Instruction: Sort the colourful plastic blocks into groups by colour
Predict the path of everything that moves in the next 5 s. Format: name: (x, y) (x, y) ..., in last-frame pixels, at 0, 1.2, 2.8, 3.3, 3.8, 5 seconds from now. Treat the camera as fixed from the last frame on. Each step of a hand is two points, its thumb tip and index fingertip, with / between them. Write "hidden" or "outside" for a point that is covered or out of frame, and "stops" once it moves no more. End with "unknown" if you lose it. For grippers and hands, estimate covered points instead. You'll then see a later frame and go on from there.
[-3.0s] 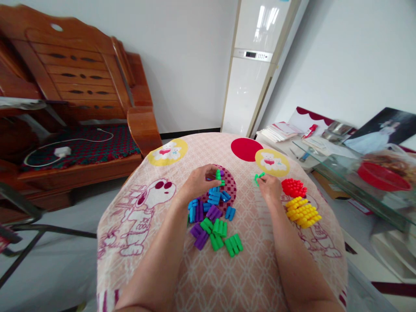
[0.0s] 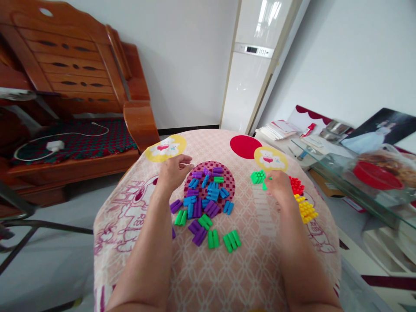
green plastic block: (232, 241) (232, 241) (254, 166) hidden hidden hidden
green plastic block: (219, 179) (219, 179) (219, 179) (219, 179) (219, 179) (265, 177)
left hand: (193, 165)/(192, 161) (191, 166)/(190, 162) (185, 164)/(185, 161) stops

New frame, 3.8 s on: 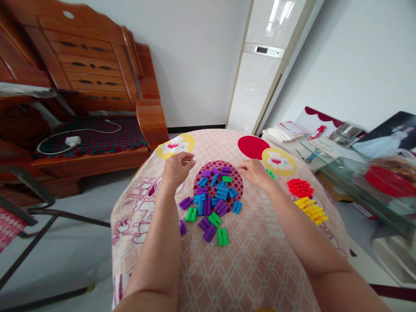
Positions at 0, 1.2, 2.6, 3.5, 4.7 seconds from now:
green plastic block: (228, 179) (273, 178) hidden hidden hidden
green plastic block: (192, 214) (192, 214) (216, 187) hidden hidden
green plastic block: (215, 220) (215, 220) (215, 220) (215, 220) (262, 182)

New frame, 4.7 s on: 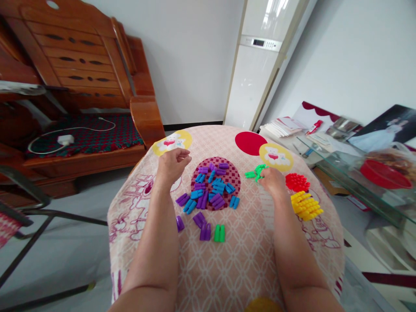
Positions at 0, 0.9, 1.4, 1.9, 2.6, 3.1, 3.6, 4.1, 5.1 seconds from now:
green plastic block: (220, 233) (220, 233) (220, 233) (220, 233) (218, 240) (275, 177) (273, 176) (274, 177) hidden
left hand: (190, 158)/(190, 154) (191, 158)/(191, 154) (189, 158)/(190, 154) (189, 158)/(190, 154) (188, 159)/(188, 154) (188, 158)/(188, 154) (189, 158)/(189, 154) (188, 158)/(189, 154) (206, 174)/(212, 171)
right hand: (262, 179)/(261, 181) (257, 171)/(257, 175) (263, 169)/(262, 170) (253, 177)/(254, 185) (213, 234)/(209, 232) (282, 172)/(279, 172) (280, 173)/(277, 175) (281, 174)/(276, 174) (253, 185)/(249, 179)

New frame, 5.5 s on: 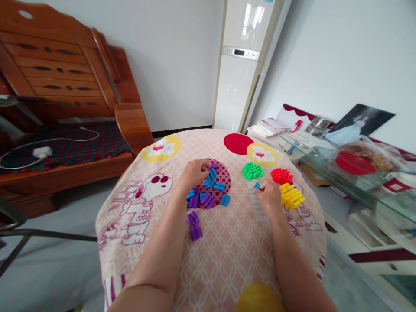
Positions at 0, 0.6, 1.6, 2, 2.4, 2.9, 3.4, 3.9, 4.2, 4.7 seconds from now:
blue plastic block: (212, 173) (244, 187) (255, 191) (255, 191) (255, 191) hidden hidden hidden hidden hidden
blue plastic block: (209, 182) (209, 182) (209, 183) (210, 183) (247, 188) (250, 189) (250, 185) (252, 186) hidden hidden
blue plastic block: (220, 186) (220, 186) (220, 186) (220, 186) (220, 186) (220, 186) (220, 186) (220, 186) (223, 186) (229, 185)
left hand: (205, 173)/(211, 168) (243, 191)/(245, 185) (216, 175)/(217, 170) (209, 181)/(212, 178) (242, 188)/(249, 182) (250, 194)/(252, 182) (246, 191)/(251, 179) (248, 192)/(256, 180) (234, 185)/(238, 177) (228, 184)/(231, 180)
right hand: (257, 188)/(259, 189) (264, 181)/(259, 190) stops

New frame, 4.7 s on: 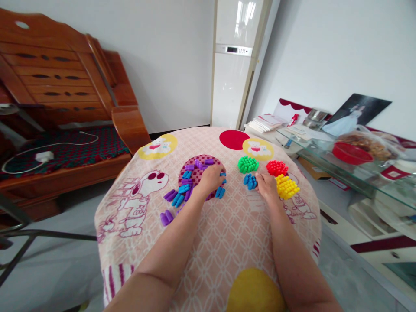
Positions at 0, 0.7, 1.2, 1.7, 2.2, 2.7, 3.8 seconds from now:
blue plastic block: (223, 179) (242, 182) (243, 181) hidden hidden hidden hidden
blue plastic block: (220, 192) (220, 192) (220, 192) (220, 192) (229, 187) (244, 187) hidden
left hand: (223, 178)/(226, 174) (243, 190)/(245, 178) (244, 187)/(244, 178) (230, 179)/(232, 170) (227, 190)/(230, 186) (242, 182)/(240, 184) (185, 191)/(185, 183)

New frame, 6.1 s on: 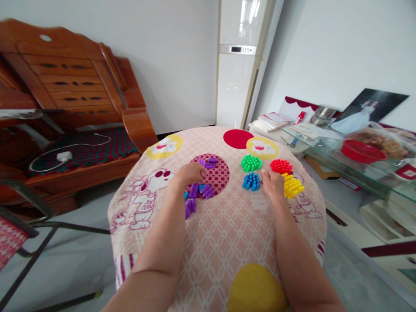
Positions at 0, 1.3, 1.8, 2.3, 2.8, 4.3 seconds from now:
blue plastic block: (202, 187) (265, 178) (259, 181) hidden hidden hidden
blue plastic block: (192, 173) (192, 173) (192, 173) (201, 164) (241, 174) hidden
blue plastic block: (186, 195) (186, 195) (186, 195) (186, 195) (186, 195) (177, 205)
left hand: (202, 180)/(206, 178) (200, 160)/(199, 158) (187, 170)/(188, 168) (198, 166)/(201, 163) (241, 177)/(240, 175) (180, 201)/(186, 194)

